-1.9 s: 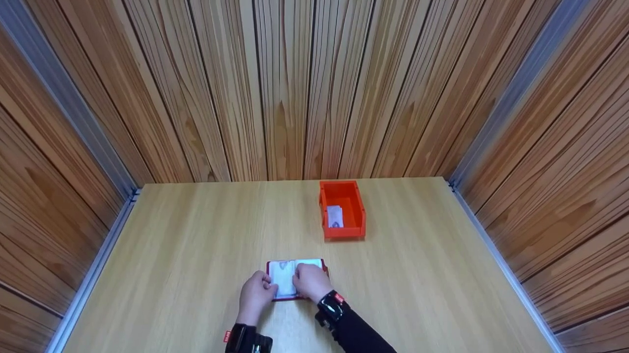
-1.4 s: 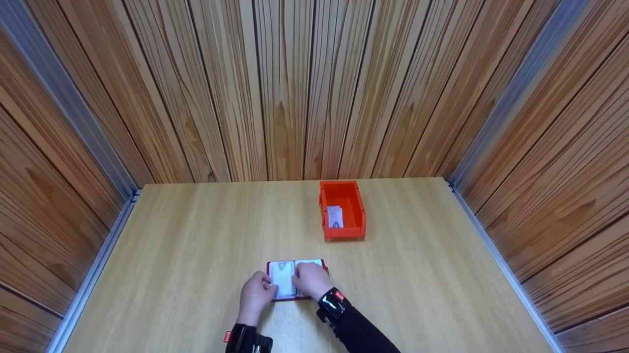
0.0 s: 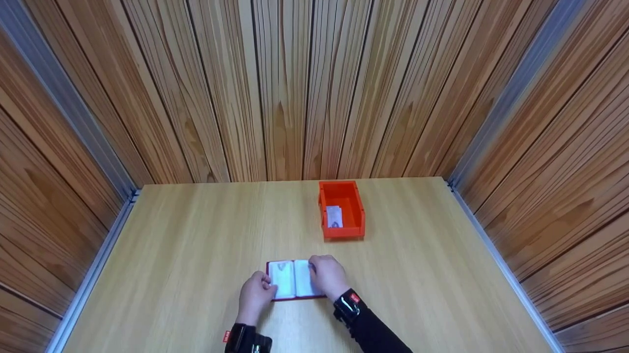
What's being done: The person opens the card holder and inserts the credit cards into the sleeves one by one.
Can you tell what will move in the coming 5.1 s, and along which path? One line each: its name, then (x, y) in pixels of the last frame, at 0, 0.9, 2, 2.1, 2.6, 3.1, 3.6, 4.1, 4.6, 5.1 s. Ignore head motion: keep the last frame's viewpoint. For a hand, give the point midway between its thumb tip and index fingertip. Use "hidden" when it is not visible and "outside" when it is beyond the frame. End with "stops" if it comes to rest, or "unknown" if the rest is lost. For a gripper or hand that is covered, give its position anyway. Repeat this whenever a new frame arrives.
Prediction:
right hand: (316, 267) (306, 273) (292, 274) (291, 274) (291, 274) (291, 274) (292, 274) (291, 274) (292, 272) (302, 255)

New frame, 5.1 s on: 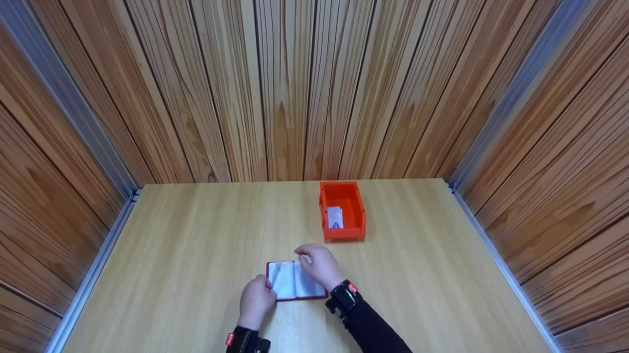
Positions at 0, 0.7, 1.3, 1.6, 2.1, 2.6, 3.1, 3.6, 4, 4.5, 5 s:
right hand: (303, 255) (329, 225) (340, 214) (340, 212) (339, 213) (341, 215) (340, 221) (342, 219) (342, 215) (338, 210) (337, 212)

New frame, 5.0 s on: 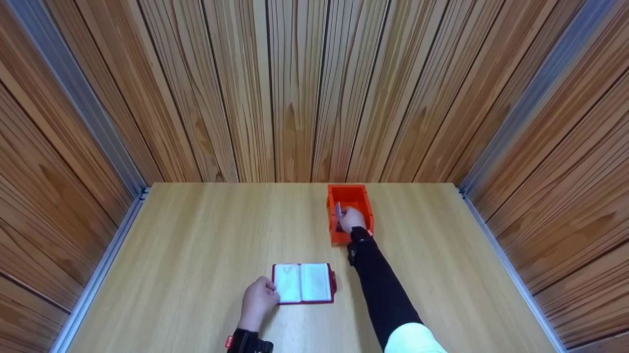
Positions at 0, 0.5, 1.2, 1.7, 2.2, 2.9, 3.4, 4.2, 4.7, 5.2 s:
white patterned credit card: (339, 215) (340, 215) (351, 195) (346, 188) (340, 198) (326, 242) (316, 265) (312, 274) (308, 275) (302, 280)
right hand: (345, 215) (348, 219) (362, 200) (358, 195) (353, 205) (341, 248) (331, 269) (324, 272) (320, 273) (313, 274)

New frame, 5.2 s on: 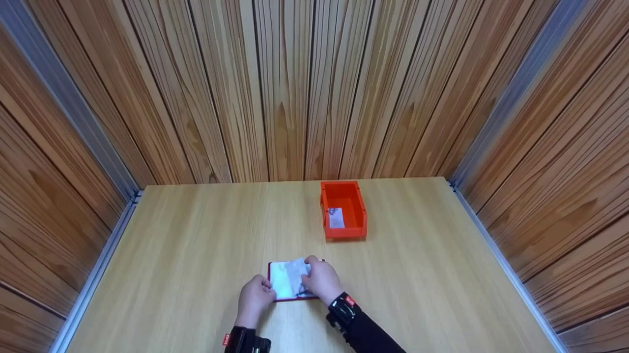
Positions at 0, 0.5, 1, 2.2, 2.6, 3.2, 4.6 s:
white patterned credit card: (298, 277) (291, 278) (284, 279) stops

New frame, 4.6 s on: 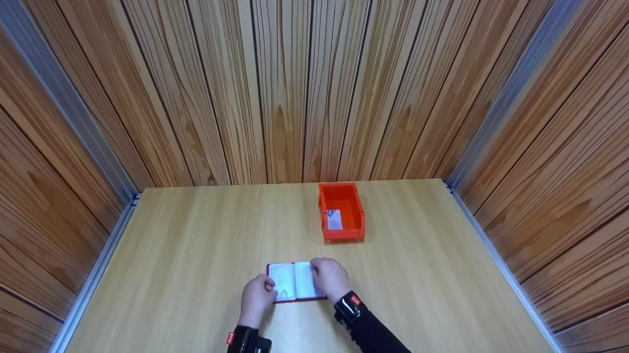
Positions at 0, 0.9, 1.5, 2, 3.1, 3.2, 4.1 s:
right hand: (317, 269) (314, 274) (304, 277) (294, 278) stops

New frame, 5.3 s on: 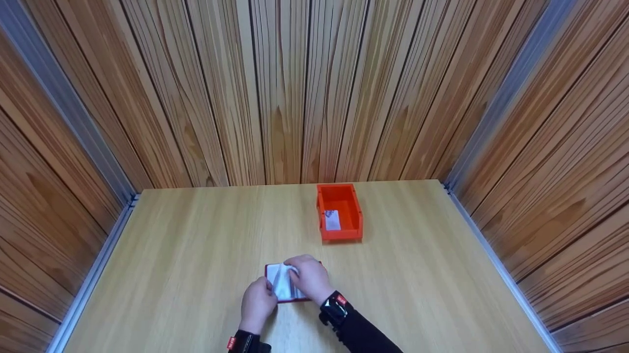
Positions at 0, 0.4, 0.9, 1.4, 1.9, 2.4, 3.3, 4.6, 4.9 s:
right hand: (291, 268) (301, 260) (318, 248) (331, 233) (338, 222) stops

